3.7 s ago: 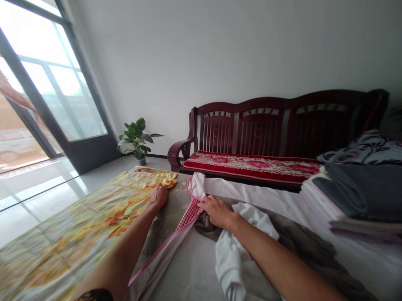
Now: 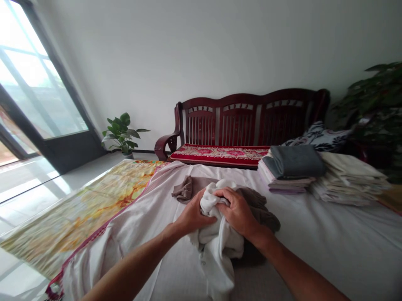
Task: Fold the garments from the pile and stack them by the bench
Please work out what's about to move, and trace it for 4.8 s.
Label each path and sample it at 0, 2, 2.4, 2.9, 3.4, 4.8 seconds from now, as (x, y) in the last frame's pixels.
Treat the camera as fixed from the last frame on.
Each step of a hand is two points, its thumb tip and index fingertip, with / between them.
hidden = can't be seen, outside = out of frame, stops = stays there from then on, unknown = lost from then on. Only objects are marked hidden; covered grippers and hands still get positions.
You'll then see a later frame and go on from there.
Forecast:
brown sweatpants: (245, 205) (227, 216) (228, 217) (244, 223) (245, 222) (229, 230)
white garment: (218, 234) (130, 190) (139, 192) stops
left hand: (215, 220)/(209, 190) (130, 198)/(136, 198) (190, 197)/(188, 188) (182, 193)/(182, 189) (219, 205)/(221, 208) (157, 241)/(169, 217)
right hand: (218, 201)/(213, 197) (255, 203)/(254, 200) (253, 204)/(249, 196) (297, 211)/(299, 207) (295, 212)/(293, 201) (326, 238)/(306, 214)

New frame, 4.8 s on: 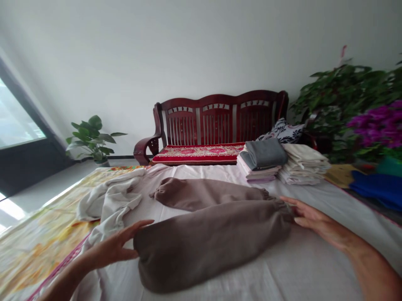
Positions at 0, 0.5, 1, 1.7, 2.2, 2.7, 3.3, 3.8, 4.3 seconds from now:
left hand: (141, 250)/(153, 223) (143, 214)/(143, 216) (164, 188)/(162, 182) (133, 266)/(149, 246) (146, 231)/(148, 233) (161, 185)/(157, 186) (163, 201)/(158, 207) (141, 229)/(131, 229) (201, 188)/(202, 190)
right hand: (291, 215)/(276, 198) (295, 210)/(289, 206) (266, 199)/(266, 196) (300, 234)/(283, 225) (294, 221)/(287, 219) (261, 191)/(266, 191) (261, 193)/(260, 188) (236, 289)/(217, 259) (239, 190)/(237, 183)

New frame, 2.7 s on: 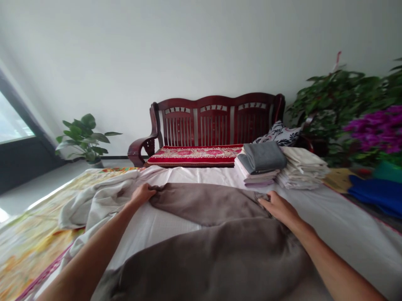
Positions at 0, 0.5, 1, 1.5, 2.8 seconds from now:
brown sweatpants: (214, 236) (214, 235) (205, 235) (210, 234) (217, 228)
left hand: (155, 189)/(150, 190) (156, 207)/(151, 213) (129, 241)/(119, 239) (197, 194)/(198, 195) (201, 187)/(199, 179)
right hand: (260, 197)/(264, 196) (260, 199)/(259, 193) outside/(213, 274) (237, 196)/(234, 187) (233, 206)/(235, 193)

